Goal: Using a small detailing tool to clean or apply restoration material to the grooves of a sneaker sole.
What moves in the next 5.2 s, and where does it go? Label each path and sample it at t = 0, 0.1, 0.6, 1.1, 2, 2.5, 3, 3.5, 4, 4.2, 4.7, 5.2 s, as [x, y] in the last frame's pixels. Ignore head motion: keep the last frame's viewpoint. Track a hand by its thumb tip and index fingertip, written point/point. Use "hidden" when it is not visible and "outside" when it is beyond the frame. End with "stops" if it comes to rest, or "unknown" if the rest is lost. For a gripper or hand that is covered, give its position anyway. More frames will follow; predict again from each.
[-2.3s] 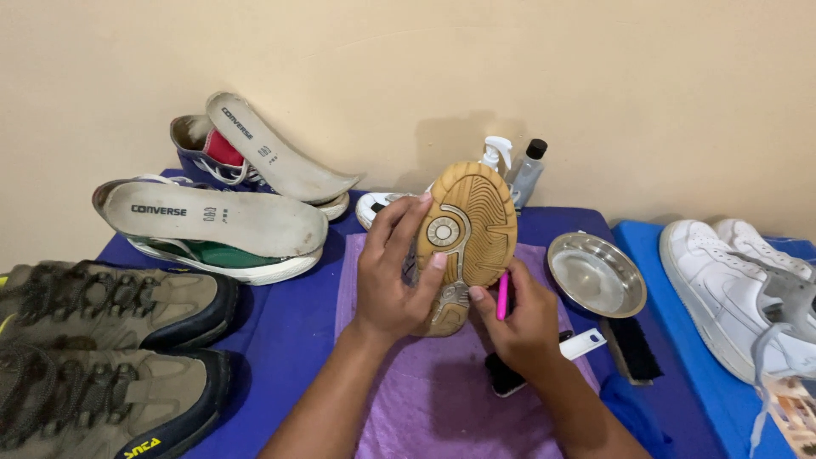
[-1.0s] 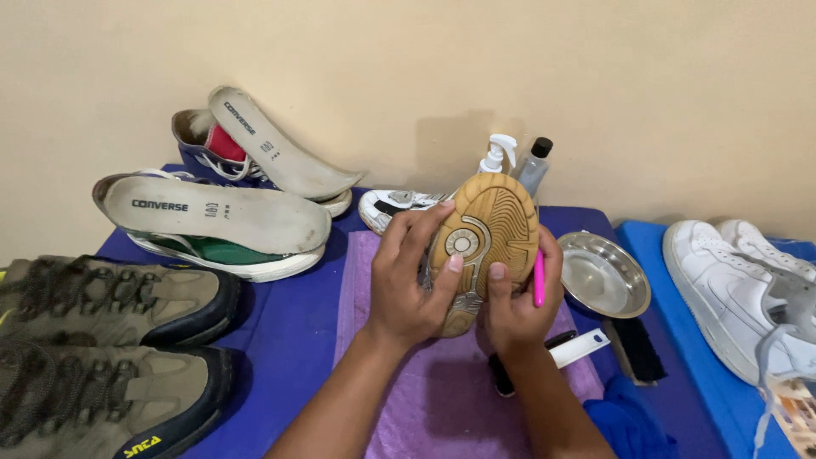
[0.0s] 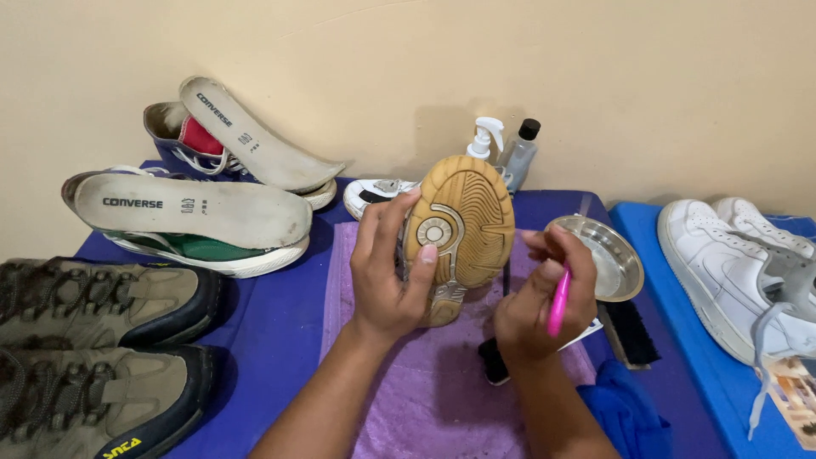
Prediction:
white sneaker with tan gum sole: [459, 240] [460, 239] [459, 239] [471, 244] [482, 245] [482, 245] [481, 246] [482, 247] [478, 246] [470, 243] stops
pink-handled metal pick tool: [562, 288] [558, 296] [497, 302] [528, 294] [558, 255] [562, 251] [558, 284] [543, 288] [587, 299] [588, 298] [571, 291] [562, 287]
left hand: [428, 246]/[416, 189] [428, 246]/[414, 188] [430, 246]/[417, 187] [444, 257]/[433, 198] [455, 262]/[448, 205] [453, 261]/[445, 205] [449, 260]/[442, 203] [453, 267]/[443, 213] [443, 265]/[436, 212] [432, 261]/[428, 207] stops
right hand: [554, 267]/[554, 229] [541, 285]/[553, 231] [469, 280]/[488, 279] [514, 276]/[515, 272] [537, 236]/[527, 240] [565, 235]/[530, 241] [540, 267]/[533, 259] [525, 275]/[525, 264] [589, 294]/[575, 267] [583, 282]/[566, 262] [556, 275]/[554, 256] [540, 260]/[532, 247]

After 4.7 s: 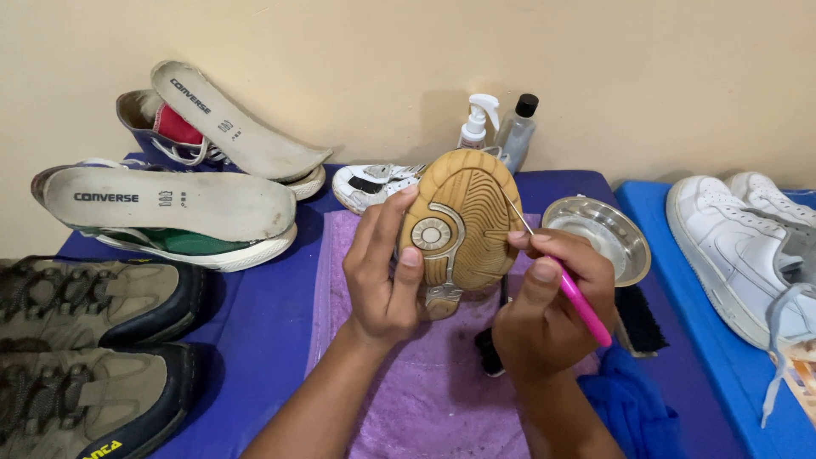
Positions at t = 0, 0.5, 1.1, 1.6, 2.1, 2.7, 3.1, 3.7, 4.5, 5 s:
white sneaker with tan gum sole: [456, 232] [456, 230] [450, 230] [448, 229] [455, 232] [465, 239] [470, 242] [479, 246] stops
pink-handled metal pick tool: [565, 280] [555, 277] [589, 283] [593, 279] [618, 274] [640, 251] [675, 228] [676, 224] [691, 236] [690, 238]
left hand: [409, 250]/[411, 193] [409, 249]/[406, 191] [403, 243]/[401, 186] [400, 243]/[401, 186] [406, 246]/[408, 190] [416, 254]/[422, 198] [419, 259]/[427, 202] [427, 264]/[438, 206] [434, 267]/[444, 208] [434, 267]/[443, 210]
right hand: [548, 263]/[547, 242] [530, 247]/[522, 234] [590, 265]/[576, 242] [589, 251]/[556, 239] [612, 247]/[575, 237] [621, 233]/[613, 218] [643, 222]/[601, 220] [635, 217]/[630, 215] [641, 216]/[640, 223] [637, 216]/[638, 222]

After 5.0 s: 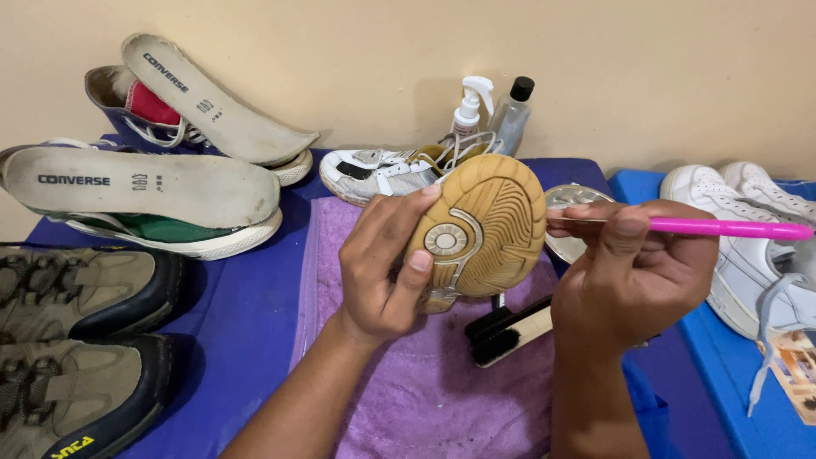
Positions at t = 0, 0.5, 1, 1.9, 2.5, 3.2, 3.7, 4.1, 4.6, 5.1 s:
white sneaker with tan gum sole: [476, 235] [478, 236] [425, 214] [423, 213] [428, 214] [439, 216] [442, 216] [446, 218] [450, 218] [454, 220]
pink-handled metal pick tool: [691, 226] [691, 226] [599, 174] [608, 189] [602, 244] [579, 267] [570, 267] [589, 270] [602, 259] [609, 258]
left hand: [422, 256]/[432, 195] [421, 257]/[435, 198] [373, 219]/[371, 154] [369, 217]/[364, 155] [379, 222]/[371, 156] [397, 231]/[387, 170] [402, 232]/[392, 172] [404, 235]/[396, 174] [410, 239]/[402, 177] [414, 243]/[409, 180]
right hand: [636, 203]/[636, 209] [635, 203]/[639, 208] [575, 171]/[563, 179] [574, 178]/[558, 171] [549, 225]/[533, 216] [530, 235]/[516, 230] [520, 230]/[506, 224] [541, 232]/[527, 219] [555, 221]/[537, 211] [562, 217]/[545, 213]

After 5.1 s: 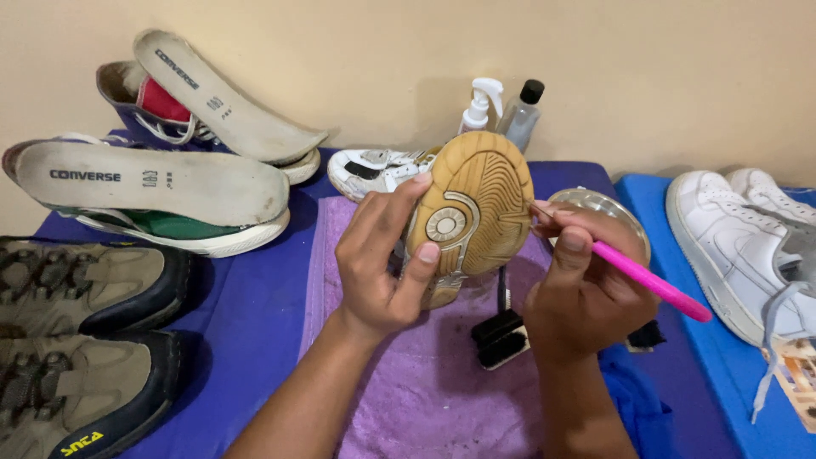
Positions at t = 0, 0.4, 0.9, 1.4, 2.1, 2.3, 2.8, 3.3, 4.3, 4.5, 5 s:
pink-handled metal pick tool: [624, 264] [622, 263] [628, 271] [643, 245] [640, 243] [626, 265] [628, 235] [634, 238] [674, 235] [668, 230] [677, 221]
left hand: [428, 245]/[423, 182] [429, 247]/[421, 185] [434, 251]/[434, 189] [436, 254]/[436, 192] [427, 249]/[425, 188] [429, 252]/[427, 189] [428, 249]/[423, 188] [417, 243]/[411, 180] [415, 237]/[405, 176] [418, 240]/[411, 179] [419, 240]/[415, 180]
right hand: [578, 222]/[559, 217] [575, 221]/[556, 216] [580, 226]/[557, 219] [593, 205]/[564, 202] [596, 210]/[568, 208] [578, 220]/[557, 208] [590, 211]/[567, 212] [604, 218]/[576, 214] [651, 231]/[607, 218] [647, 224]/[602, 216] [666, 226]/[614, 218]

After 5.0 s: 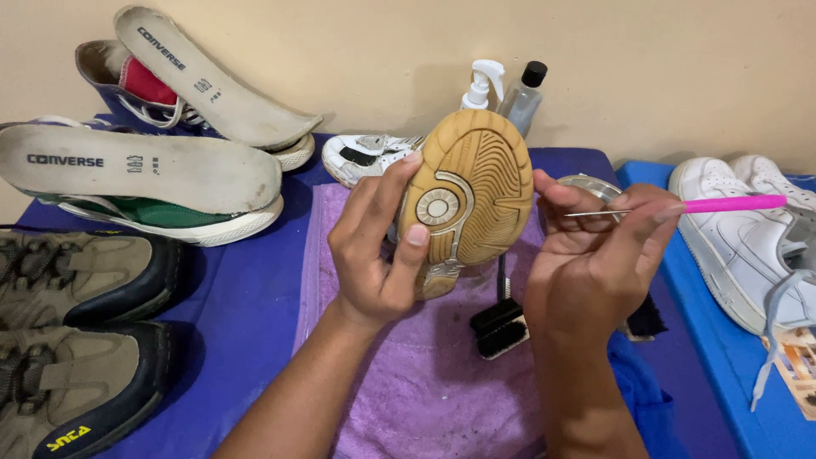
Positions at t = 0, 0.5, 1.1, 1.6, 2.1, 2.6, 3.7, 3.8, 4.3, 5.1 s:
white sneaker with tan gum sole: [464, 207] [465, 206] [461, 210] [458, 209] [420, 197] [346, 179] [504, 195] [486, 198] [428, 202] [423, 198]
pink-handled metal pick tool: [689, 207] [668, 197] [596, 234] [561, 239] [497, 226] [450, 253] [582, 199] [554, 195] [488, 200] [516, 211]
left hand: [417, 227]/[412, 163] [417, 227]/[412, 163] [411, 232]/[411, 164] [404, 229]/[407, 156] [364, 203]/[354, 133] [265, 174]/[246, 139] [352, 253]/[450, 267] [382, 228]/[466, 241] [406, 206]/[438, 202] [397, 210]/[427, 188]
right hand: [677, 211]/[621, 203] [659, 199]/[612, 201] [583, 185]/[569, 189] [546, 204]/[539, 187] [435, 233]/[473, 178] [415, 294]/[431, 219] [534, 190]/[646, 138] [509, 194]/[609, 133] [452, 212]/[531, 140] [484, 193]/[442, 188]

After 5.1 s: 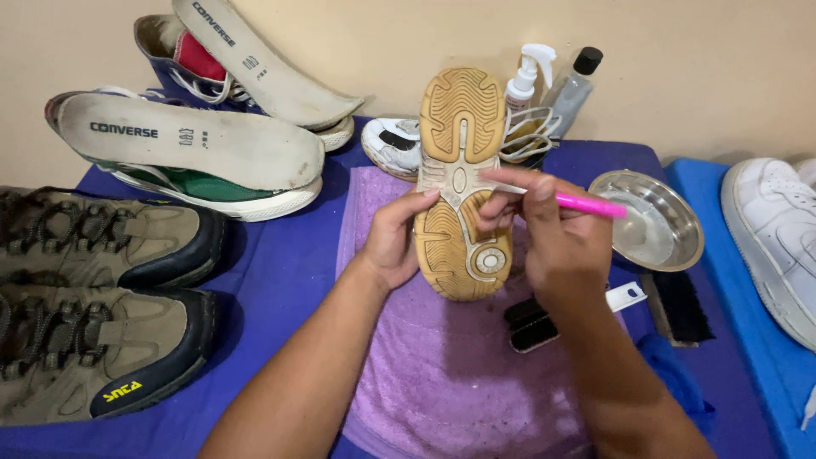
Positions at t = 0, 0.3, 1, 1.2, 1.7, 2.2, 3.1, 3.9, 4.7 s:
white sneaker with tan gum sole: [463, 185] [445, 185] [458, 186] [456, 189] [454, 185] [457, 187] [466, 190] stops
pink-handled metal pick tool: [567, 201] [534, 227] [519, 267] [516, 271] [515, 273] [517, 279] [504, 286] [485, 296] [492, 298]
left hand: [436, 195]/[466, 176] [435, 191]/[452, 163] [433, 202]/[455, 177] [429, 202]/[452, 183] [427, 198]/[454, 179] [431, 202]/[456, 178] [443, 206]/[458, 180] [448, 208]/[462, 181] [431, 191]/[463, 176]
right hand: [537, 180]/[488, 174] [488, 220]/[489, 210] [476, 258]/[483, 253] [471, 258]/[480, 254] [466, 256]/[476, 250] [473, 255]/[479, 255] [463, 268]/[474, 261] [463, 276]/[465, 275] [462, 273]/[467, 272]

